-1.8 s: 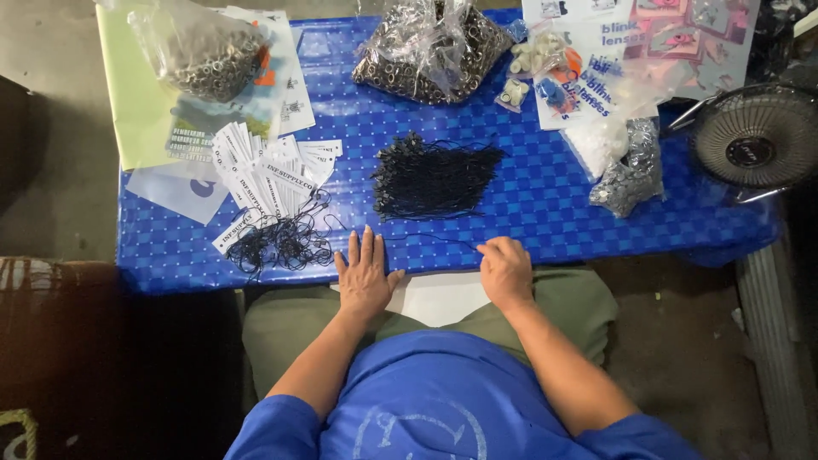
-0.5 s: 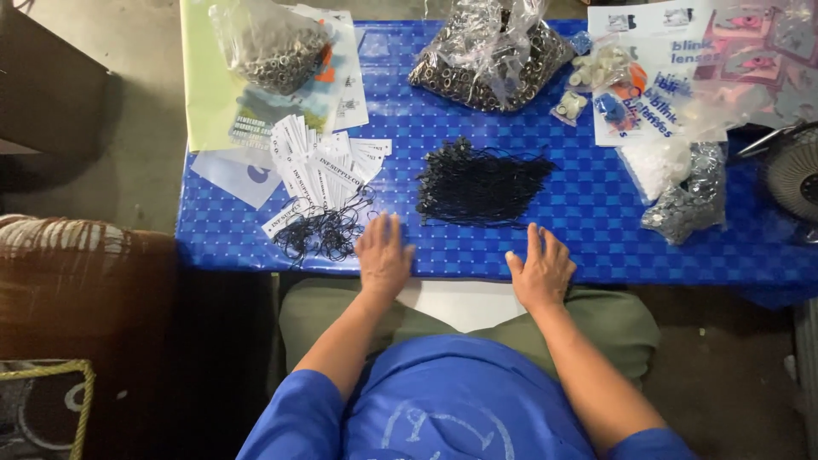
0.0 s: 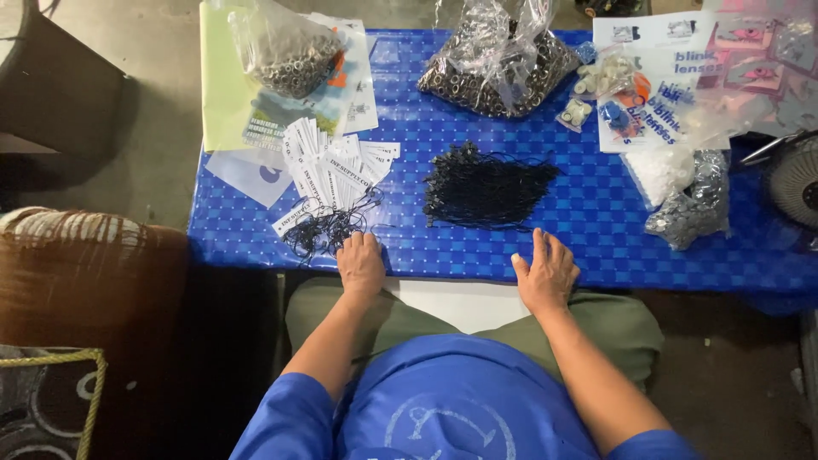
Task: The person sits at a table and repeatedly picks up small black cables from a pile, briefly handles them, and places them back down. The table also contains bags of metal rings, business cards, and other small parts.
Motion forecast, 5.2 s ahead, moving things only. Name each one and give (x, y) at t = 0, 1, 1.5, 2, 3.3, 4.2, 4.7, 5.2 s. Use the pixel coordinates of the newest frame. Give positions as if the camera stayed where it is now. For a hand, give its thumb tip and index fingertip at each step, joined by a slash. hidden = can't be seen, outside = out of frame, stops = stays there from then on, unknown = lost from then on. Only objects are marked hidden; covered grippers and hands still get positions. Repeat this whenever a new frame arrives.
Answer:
thin black cord: hidden (407, 239) (421, 243) (443, 254) (444, 250) (474, 247) (474, 245) (471, 228)
tangled bunch of black cords: (345, 230) (359, 237) (366, 243) stops
left hand: (379, 247)/(371, 249) (411, 241)/(413, 226) (403, 247)/(406, 235) (450, 254)/(452, 243) (422, 238)/(425, 228) (422, 258)/(423, 240) (436, 264)/(431, 241) (437, 253)/(426, 226)
right hand: (516, 258)/(538, 233) (414, 246)/(412, 236) (444, 238)/(443, 245) (451, 255)/(452, 258) (470, 265)/(466, 273) (533, 257)/(529, 244) (507, 282)/(517, 256) (502, 262)/(519, 238)

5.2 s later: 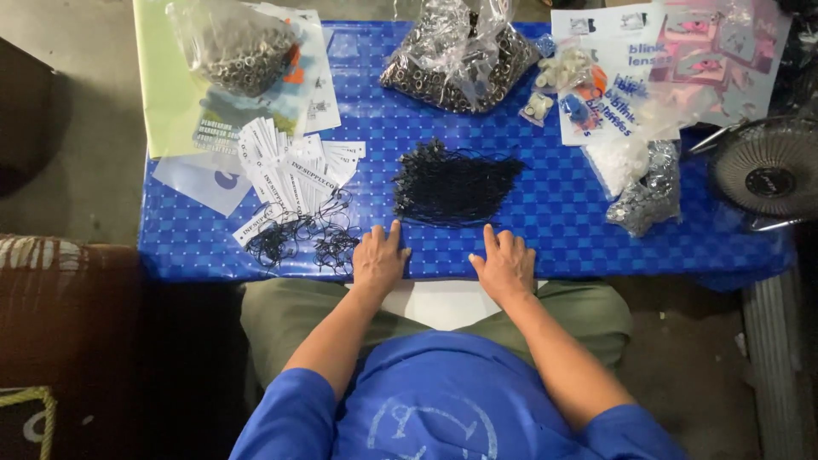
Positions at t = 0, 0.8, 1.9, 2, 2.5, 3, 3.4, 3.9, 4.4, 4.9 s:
thin black cord: hidden hidden hidden hidden (335, 210) (364, 224) (390, 240) (404, 241) (430, 248) (455, 247)
tangled bunch of black cords: (335, 248) (332, 236) (313, 215) (317, 221) (332, 228) stops
left hand: (408, 251)/(396, 223) (355, 252)/(346, 249) (316, 210)/(325, 203) (313, 210)/(325, 202) (332, 216)/(336, 206) (353, 233)/(344, 203) (383, 253)/(382, 247) (399, 257)/(393, 228) (388, 263)/(364, 234) (420, 281)/(411, 241)
right hand: (474, 256)/(489, 231) (485, 248)/(500, 224) (472, 241)/(481, 217) (427, 249)/(426, 222) (340, 208)/(335, 204) (372, 222)/(371, 222) (401, 246)/(400, 238) (420, 245)/(415, 237) (479, 255)/(476, 250) (501, 267)/(502, 251)

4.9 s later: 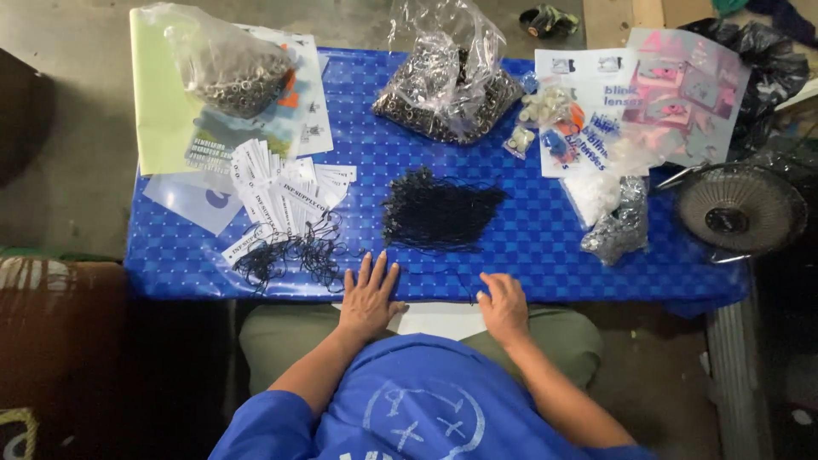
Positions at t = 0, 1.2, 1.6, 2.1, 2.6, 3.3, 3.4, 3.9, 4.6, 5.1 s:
thin black cord: (438, 272) (425, 270) (424, 255) (423, 252) hidden hidden hidden hidden hidden hidden
thin black cord: hidden hidden hidden hidden hidden hidden hidden hidden (383, 263) (408, 268)
left hand: (403, 304)/(396, 266) (404, 297)/(381, 260) (407, 289)/(386, 253) (409, 287)/(389, 248) (344, 283)/(330, 257) (388, 289)/(383, 266) (379, 281)/(382, 266) (391, 277)/(393, 278) (334, 243)/(339, 245) (355, 265)/(349, 257)
right hand: (481, 292)/(482, 277) (455, 292)/(462, 267) (447, 297)/(454, 266) (443, 293)/(448, 261) (454, 289)/(465, 260) (455, 287)/(463, 264) (455, 286)/(462, 263) (419, 296)/(420, 261) (425, 272)/(430, 274) (458, 277)/(463, 279)

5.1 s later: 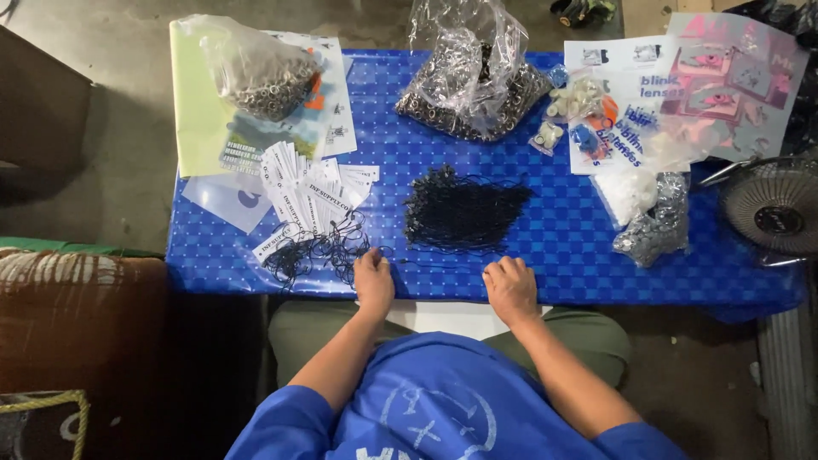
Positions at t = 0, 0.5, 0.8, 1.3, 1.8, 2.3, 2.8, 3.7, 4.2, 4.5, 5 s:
thin black cord: (435, 264) (449, 266) (452, 254) hidden hidden hidden hidden hidden hidden hidden hidden
thin black cord: hidden hidden hidden hidden hidden hidden (364, 239) (397, 256) (429, 264) (432, 264) (434, 273)
tangled bunch of black cords: (345, 252) (345, 252) (345, 252) (345, 252) (344, 237) (345, 226) (350, 241) (353, 256) stops
left hand: (382, 261)/(376, 253) (422, 294)/(411, 264) (428, 286)/(412, 254) (385, 268)/(381, 255) (357, 255)/(351, 244) (362, 233)/(360, 226) (365, 232)/(364, 234) (372, 247)/(374, 245) (431, 277)/(436, 257) (432, 269)/(437, 265) (409, 259)/(411, 259)
right hand: (485, 275)/(490, 276) (487, 296)/(491, 276) (483, 288)/(495, 265) (493, 278)/(507, 254) (492, 279)/(507, 255) (493, 279)/(505, 255) (468, 274)/(471, 252) (423, 263)/(421, 267) (430, 266)/(432, 276) (442, 263)/(425, 250) (457, 287)/(453, 267)

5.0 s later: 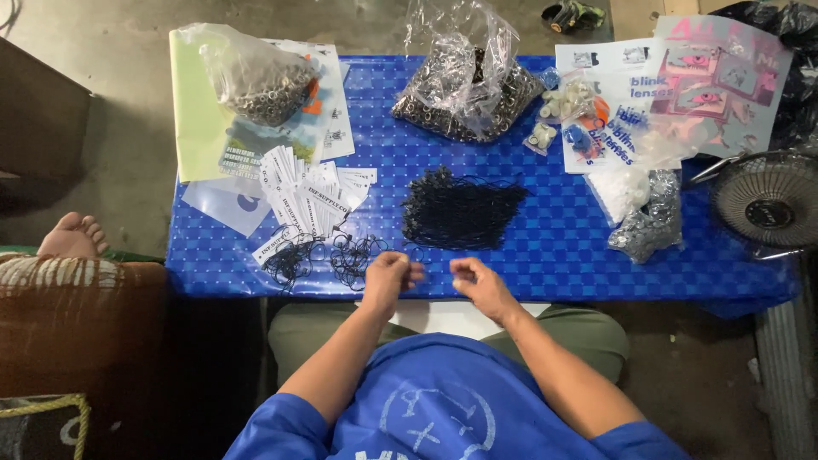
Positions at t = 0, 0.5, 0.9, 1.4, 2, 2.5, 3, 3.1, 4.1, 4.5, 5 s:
thin black cord: (432, 272) (428, 280) (415, 277) (433, 262) (435, 258) (447, 252) hidden hidden hidden hidden hidden
left hand: (406, 258)/(409, 258) (408, 263)/(410, 266) (388, 266)/(390, 266) (396, 258)/(392, 252) (393, 274)/(381, 252) (411, 277)/(407, 253) (387, 273)/(380, 255) (369, 266)/(364, 255) (357, 258)/(354, 259) (348, 249)/(350, 249) (383, 254)/(383, 254)
right hand: (454, 286)/(450, 267) (451, 295)/(449, 301) (445, 295)/(443, 298) (479, 273)/(478, 268) (479, 288)/(484, 270) (479, 286)/(488, 265) (489, 284)/(500, 256) (490, 281)/(500, 255) (489, 276)/(500, 252) (492, 266)/(503, 247) (388, 266)/(383, 269)

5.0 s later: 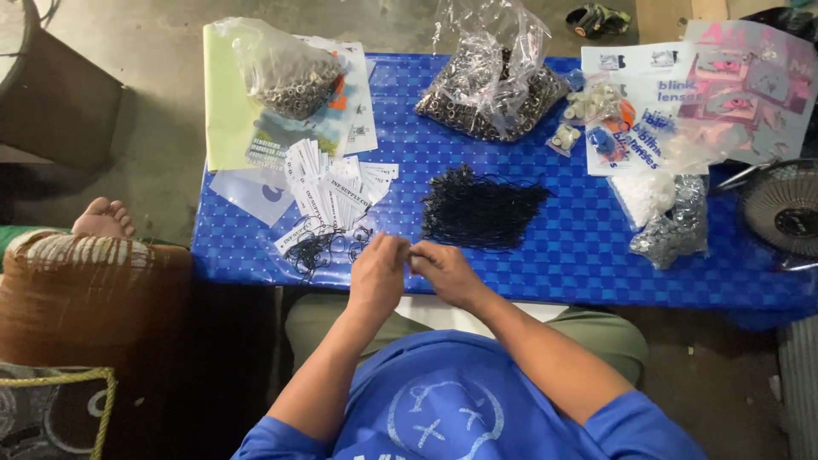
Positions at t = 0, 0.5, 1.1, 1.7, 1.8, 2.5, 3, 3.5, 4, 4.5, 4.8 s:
thin black cord: (406, 256) (395, 248) (438, 253) (455, 262) (459, 260) (472, 251) (466, 248) hidden hidden hidden hidden
thin black cord: hidden hidden (455, 289) (455, 289) (455, 289) (455, 289) (455, 289) (453, 289) (453, 257) (443, 250) (448, 258)
left hand: (404, 249)/(404, 249) (350, 232)/(358, 225) (395, 251)/(398, 245) (408, 258)/(414, 243) (424, 271)/(431, 249) (429, 278)/(414, 248) (435, 271)/(427, 249) (432, 289)/(434, 272) (455, 262)/(456, 252) (415, 227)/(415, 226) (410, 248)/(410, 249)
right hand: (408, 261)/(403, 264) (424, 262)/(424, 271) (483, 260)/(476, 260) (503, 272)/(507, 280) (503, 273)/(510, 280) (524, 272)/(527, 258) (499, 277)/(508, 254) (469, 278)/(478, 284) (453, 255)/(461, 251) (462, 262)/(461, 271) (490, 269)/(490, 274)

